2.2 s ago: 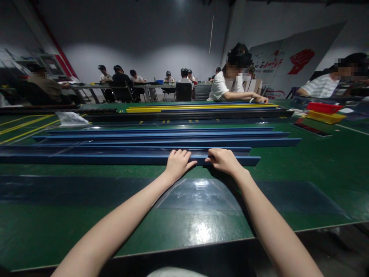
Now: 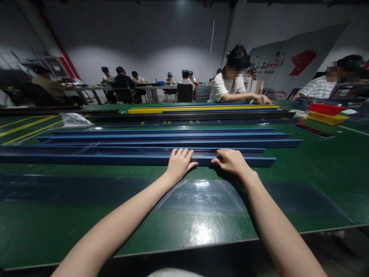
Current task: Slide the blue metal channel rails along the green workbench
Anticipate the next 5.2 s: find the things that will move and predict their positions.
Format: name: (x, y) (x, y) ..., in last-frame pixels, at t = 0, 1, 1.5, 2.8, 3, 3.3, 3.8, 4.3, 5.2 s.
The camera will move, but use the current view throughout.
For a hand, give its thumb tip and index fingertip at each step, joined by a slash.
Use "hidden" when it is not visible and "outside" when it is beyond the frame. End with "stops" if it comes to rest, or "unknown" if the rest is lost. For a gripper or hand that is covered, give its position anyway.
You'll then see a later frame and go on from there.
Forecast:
left hand: (198, 163)/(194, 152) (198, 164)/(190, 159) (198, 164)/(190, 159) (198, 164)/(190, 157) (198, 164)/(189, 158) (198, 163)/(188, 158) (198, 163)/(187, 158) (198, 163)/(188, 158) (198, 163)/(191, 158)
right hand: (213, 160)/(219, 160) (209, 162)/(208, 158) (208, 163)/(206, 157) (209, 163)/(207, 159) stops

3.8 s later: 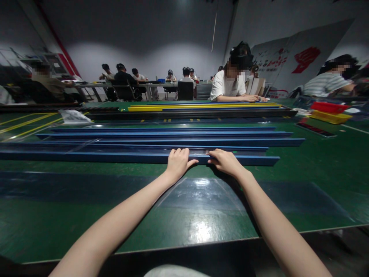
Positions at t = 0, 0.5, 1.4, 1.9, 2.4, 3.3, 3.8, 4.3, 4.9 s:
right hand: (210, 161)/(208, 159) (210, 161)/(207, 158) (209, 161)/(208, 159) (209, 161)/(208, 159) (209, 161)/(208, 159) (209, 161)/(212, 157) (209, 160)/(213, 157) (207, 159)/(210, 158) (212, 158)/(216, 158)

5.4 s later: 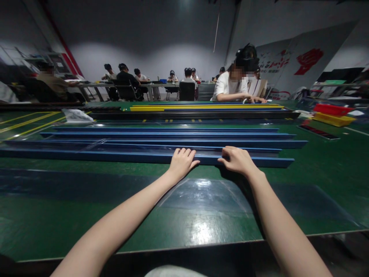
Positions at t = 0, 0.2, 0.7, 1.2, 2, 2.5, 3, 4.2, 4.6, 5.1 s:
long blue metal channel rail: (126, 155) (125, 155) (125, 154) (128, 154) (139, 155) (139, 155) (139, 155) (147, 155) stops
right hand: (219, 159)/(223, 158) (216, 159)/(221, 158) (208, 159)/(213, 158) (212, 158)/(217, 158) (221, 158)/(225, 158) (210, 160)/(214, 159) (211, 159)/(215, 160) (217, 159)/(220, 159) (211, 161)/(212, 158) (210, 161)/(209, 156)

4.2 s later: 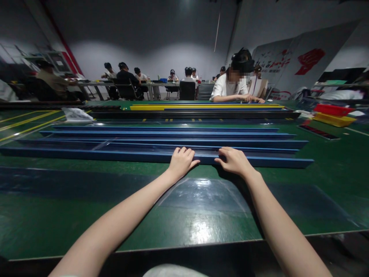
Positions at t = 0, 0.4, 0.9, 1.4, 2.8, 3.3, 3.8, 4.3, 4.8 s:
right hand: (216, 159)/(220, 159) (211, 161)/(212, 158) (210, 161)/(209, 156) (210, 161)/(209, 156) (210, 161)/(209, 156) (211, 161)/(212, 159) stops

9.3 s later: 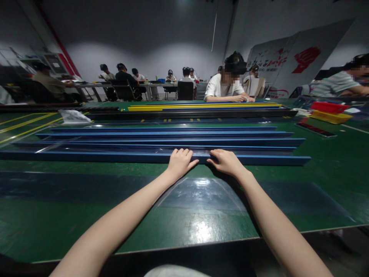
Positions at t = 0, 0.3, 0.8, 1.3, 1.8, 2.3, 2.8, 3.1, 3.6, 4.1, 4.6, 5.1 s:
long blue metal channel rail: (144, 155) (144, 155) (144, 155) (144, 155) (144, 154) (148, 154) (157, 154) (159, 155) (160, 154) (163, 154) (173, 154) (175, 154)
right hand: (208, 160)/(212, 160) (208, 160)/(212, 160) (209, 160)/(211, 160) (206, 160)/(208, 158) (206, 158)/(209, 160) (210, 158)/(212, 160) (220, 157)/(223, 159) (218, 158)/(221, 159) (208, 158)/(213, 158) (212, 156)/(218, 159) (220, 157)/(226, 159) (214, 158)/(220, 158)

